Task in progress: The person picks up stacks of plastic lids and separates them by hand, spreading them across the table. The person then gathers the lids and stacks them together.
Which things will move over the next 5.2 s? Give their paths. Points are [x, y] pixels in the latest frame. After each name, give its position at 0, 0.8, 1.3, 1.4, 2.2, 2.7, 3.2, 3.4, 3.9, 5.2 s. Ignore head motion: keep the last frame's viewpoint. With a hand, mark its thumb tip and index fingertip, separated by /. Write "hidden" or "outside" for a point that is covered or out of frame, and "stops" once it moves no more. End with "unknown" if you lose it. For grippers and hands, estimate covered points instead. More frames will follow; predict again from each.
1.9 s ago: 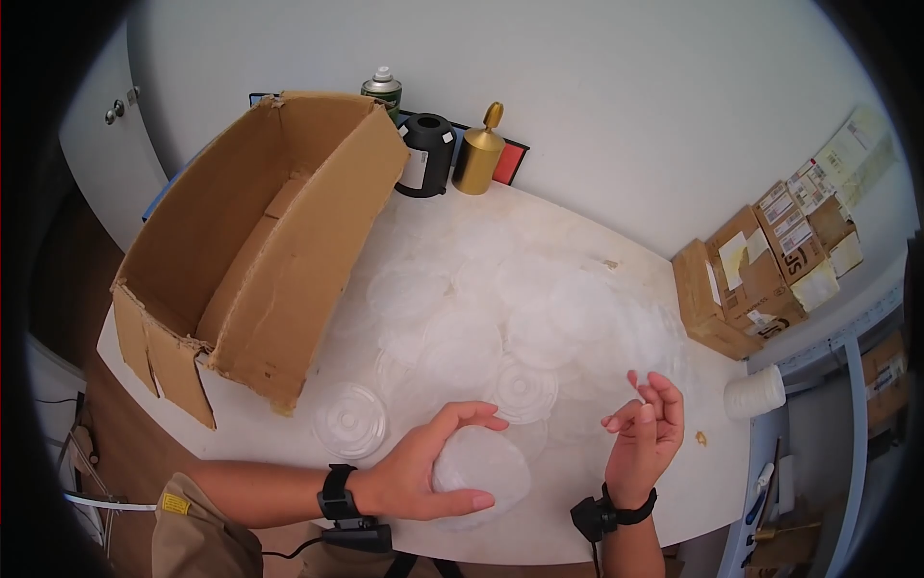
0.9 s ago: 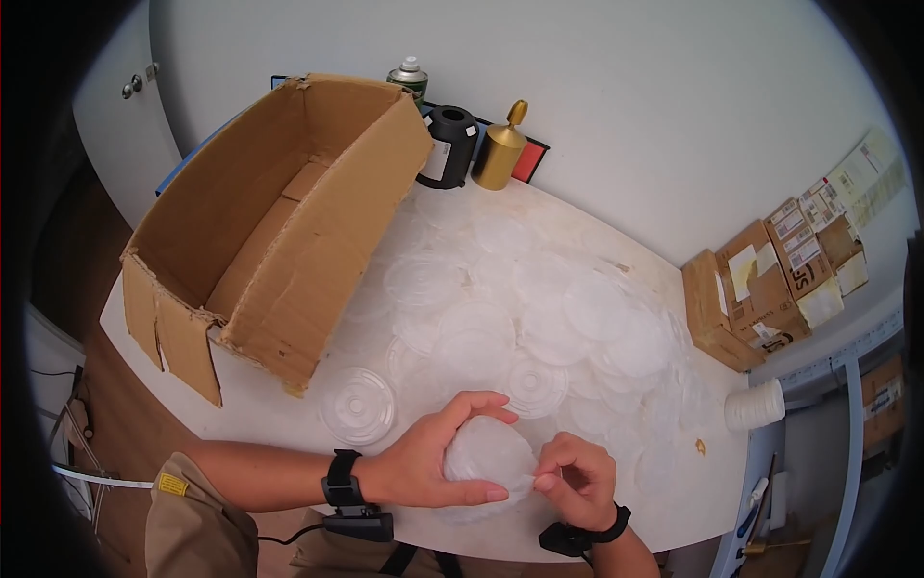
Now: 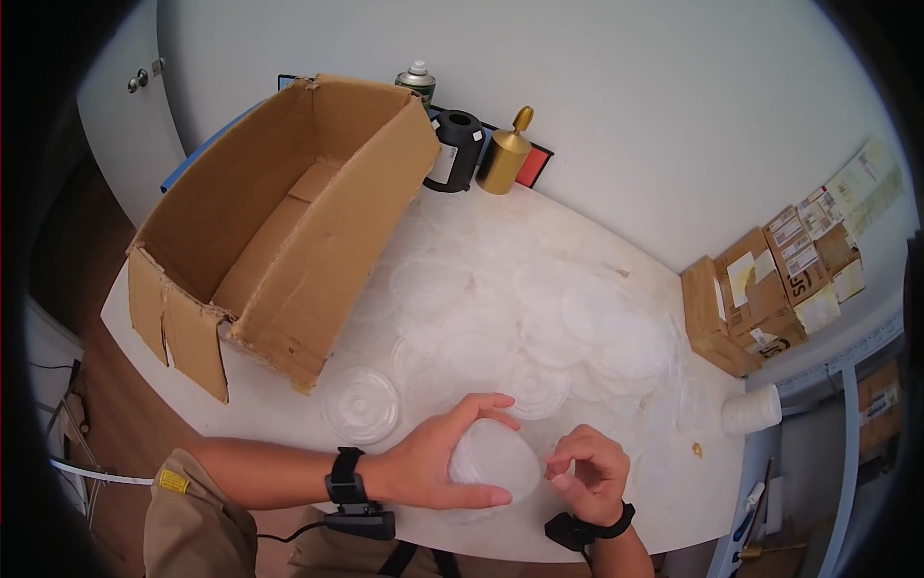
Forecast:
translucent plastic lid: hidden hidden hidden hidden hidden hidden hidden [490, 452] [496, 449] [524, 437]
left hand: [496, 502]/[511, 399] [497, 499]/[510, 398] [504, 498]/[511, 399] [504, 498]/[511, 399] [497, 503]/[505, 381] [497, 504]/[499, 375] [497, 504]/[496, 371] [493, 504]/[496, 371] [484, 497]/[488, 371] [499, 499]/[496, 375]
right hand: [552, 473]/[555, 456] [522, 490]/[531, 477] [521, 490]/[531, 477] [521, 490]/[531, 477] [528, 486]/[533, 484] [523, 489]/[527, 487] [519, 485]/[522, 485] [519, 484]/[521, 483] [537, 477]/[536, 473] [550, 474]/[554, 469]

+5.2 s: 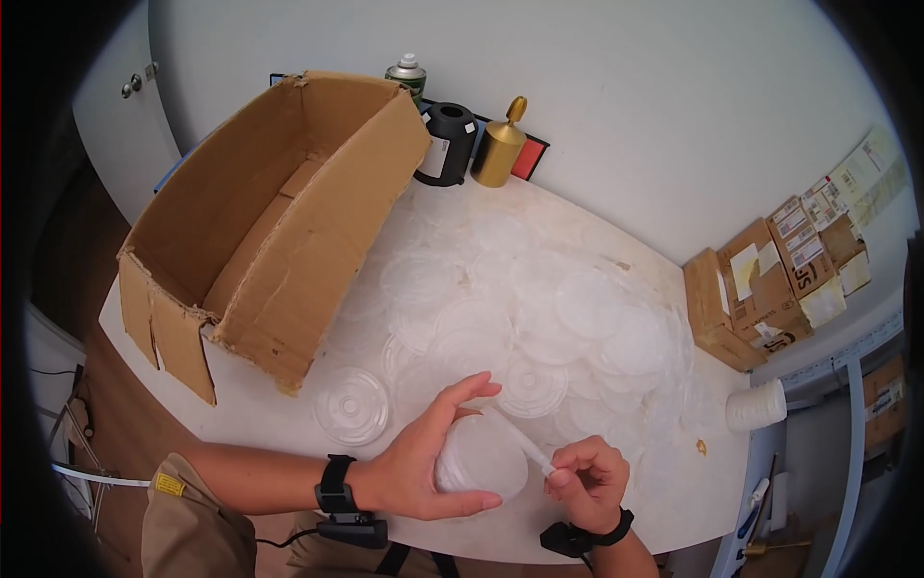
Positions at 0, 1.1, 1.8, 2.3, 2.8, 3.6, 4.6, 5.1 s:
translucent plastic lid: hidden [485, 454] [488, 454] [542, 428] hidden hidden hidden hidden
left hand: [491, 502]/[487, 374] [494, 501]/[499, 401] [486, 492]/[499, 397] [481, 491]/[497, 396] [482, 493]/[501, 401] [486, 484]/[497, 395] [482, 505]/[502, 405] [493, 498]/[494, 394]
right hand: [546, 477]/[549, 471] [517, 487]/[519, 479] [520, 487]/[518, 481] [586, 446]/[580, 442] [658, 388]/[685, 354] [535, 480]/[526, 443] [595, 451]/[592, 424] [518, 495]/[518, 476]

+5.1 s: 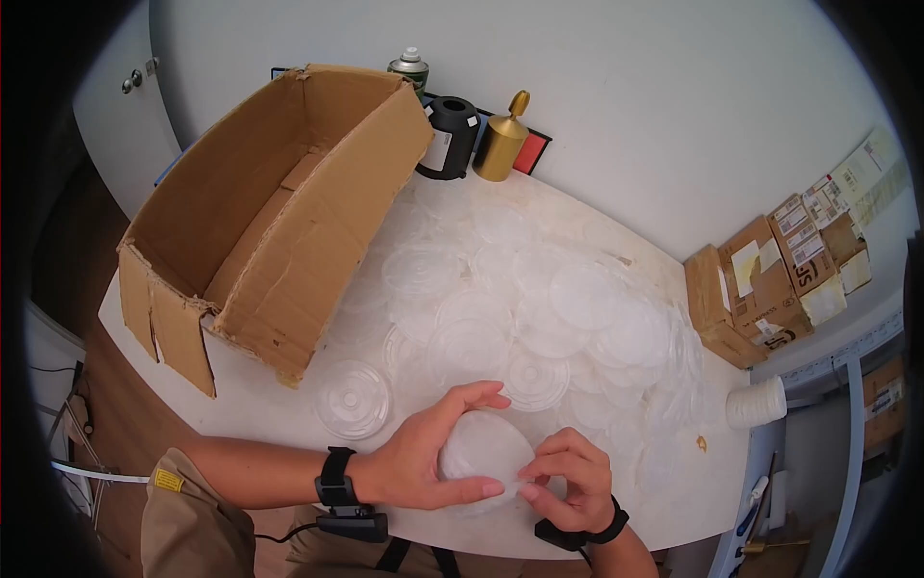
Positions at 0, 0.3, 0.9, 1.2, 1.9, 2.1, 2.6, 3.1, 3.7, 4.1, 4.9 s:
translucent plastic lid: [491, 451] [491, 454] [689, 329] hidden hidden hidden hidden hidden hidden hidden hidden
translucent plastic lid: hidden hidden hidden hidden [490, 452] [490, 452] [501, 443] [633, 351] hidden hidden hidden
left hand: [495, 491]/[496, 386] [490, 495]/[498, 386] [496, 497]/[499, 392] [494, 493]/[499, 390] [492, 496]/[499, 387] [495, 492]/[498, 388] [493, 490]/[499, 389] [495, 490]/[500, 390] [495, 500]/[500, 390] [491, 504]/[500, 390] [474, 486]/[501, 390]
right hand: [520, 488]/[520, 469] [526, 482]/[529, 475] [660, 392]/[669, 363] [644, 399]/[652, 365] [527, 475]/[533, 471] [527, 474]/[530, 471] [548, 457]/[544, 457] [639, 436]/[647, 378] [494, 509]/[514, 438] [485, 505]/[488, 443] [506, 493]/[524, 411]

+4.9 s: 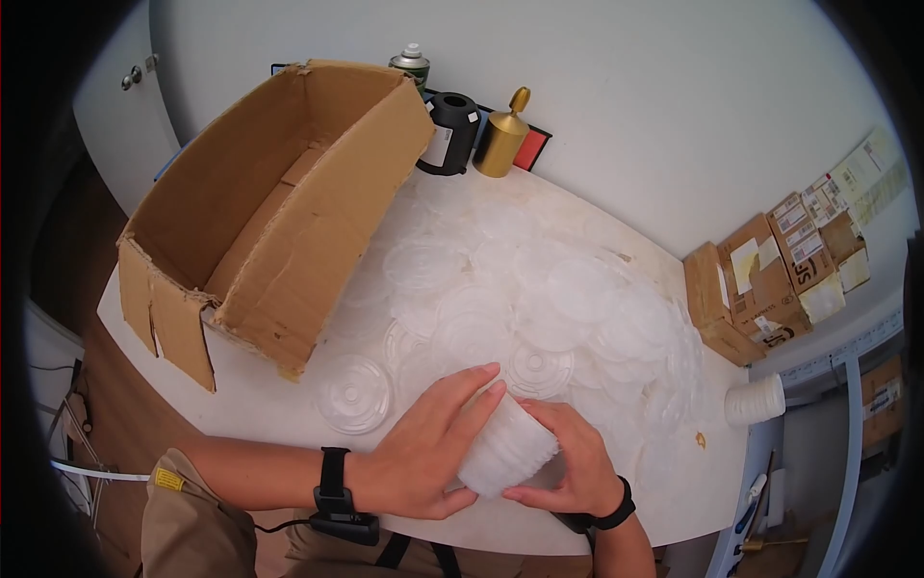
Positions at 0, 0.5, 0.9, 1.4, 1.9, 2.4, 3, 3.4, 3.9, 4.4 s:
stack of translucent plastic lids: [501, 445] [508, 446] [487, 456] [480, 458] [487, 469] [486, 464] [474, 414] [476, 424] [481, 430] [480, 432]
translucent plastic lid: hidden hidden hidden [486, 447] [561, 401] hidden hidden hidden hidden hidden
left hand: [474, 481]/[502, 384] [483, 504]/[508, 384] [493, 481]/[509, 401] [497, 473]/[506, 416] [493, 491]/[512, 422] [491, 481]/[509, 418] [484, 424]/[484, 366] [492, 438]/[488, 376] [498, 454]/[495, 384] [494, 459]/[498, 388]
right hand: [506, 488]/[525, 405] [501, 497]/[538, 416] [495, 509]/[509, 438] [525, 490]/[524, 464] [583, 431]/[586, 421] [658, 378]/[677, 342] [522, 436]/[538, 360] [526, 410]/[531, 342] [524, 462]/[525, 452] [529, 457]/[526, 456]

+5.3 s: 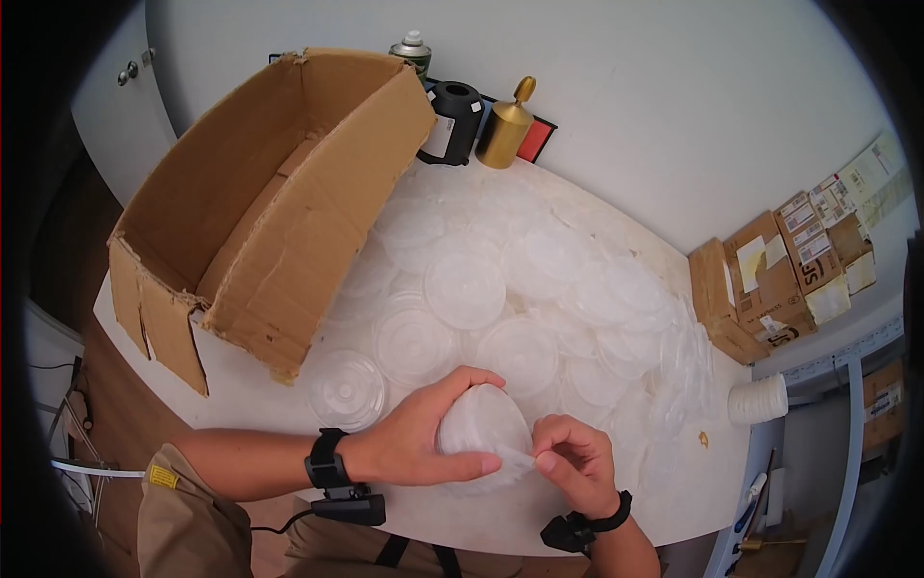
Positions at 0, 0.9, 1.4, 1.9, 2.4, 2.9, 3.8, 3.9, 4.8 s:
translucent plastic lid: [489, 429] [695, 322] hidden hidden hidden hidden hidden hidden hidden
translucent plastic lid: hidden hidden [492, 432] [500, 435] [576, 392] hidden hidden hidden hidden
left hand: [490, 467]/[503, 387] [496, 473]/[506, 395] [495, 465]/[503, 394] [501, 469]/[506, 395] [501, 477]/[506, 400] [501, 473]/[505, 401] [497, 476]/[505, 385] [492, 475]/[504, 385] [492, 486]/[501, 370]
right hand: [537, 461]/[535, 459] [660, 391]/[676, 350] [551, 455]/[551, 432] [549, 453]/[546, 452] [606, 425]/[598, 413] [659, 376]/[687, 341] [530, 467]/[531, 466] [529, 467]/[530, 468] [514, 472]/[516, 470]

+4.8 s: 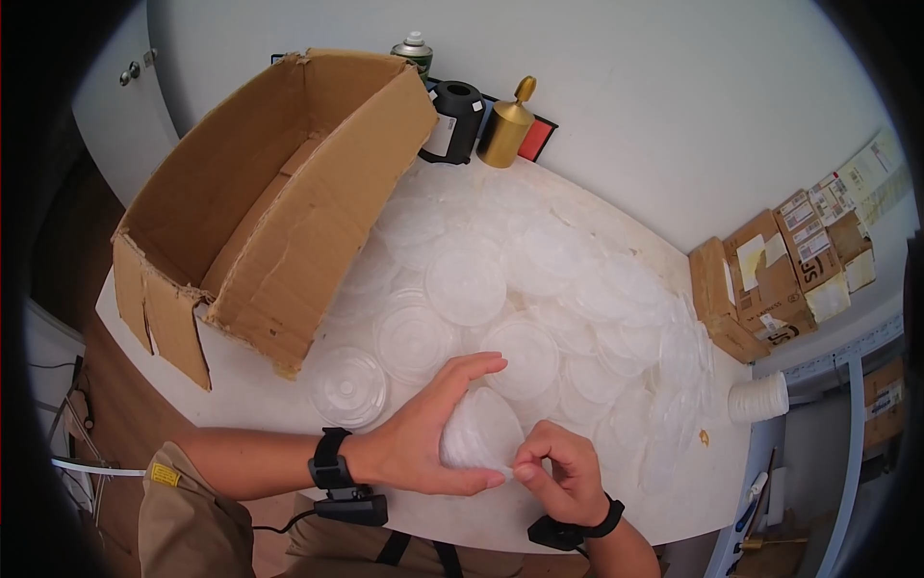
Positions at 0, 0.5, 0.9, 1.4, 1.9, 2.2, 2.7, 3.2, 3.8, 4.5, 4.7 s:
translucent plastic lid: hidden hidden hidden hidden [489, 435] [492, 436] [535, 411] hidden hidden hidden hidden
left hand: [493, 480]/[502, 365] [484, 476]/[504, 372] [482, 477]/[508, 385] [478, 481]/[508, 380] [474, 480]/[504, 369] [473, 478]/[512, 380] [480, 472]/[512, 378] [480, 467]/[509, 386] [482, 468]/[510, 388] [496, 457]/[505, 384] [494, 456]/[506, 380]
right hand: [515, 466]/[517, 465] [512, 468]/[516, 466] [507, 472]/[510, 468] [504, 480]/[505, 475] [499, 479]/[501, 476] [517, 472]/[519, 468] [575, 432]/[575, 432] [640, 395]/[647, 370] [622, 399]/[631, 361] [526, 464]/[528, 450] [545, 449]/[545, 442]

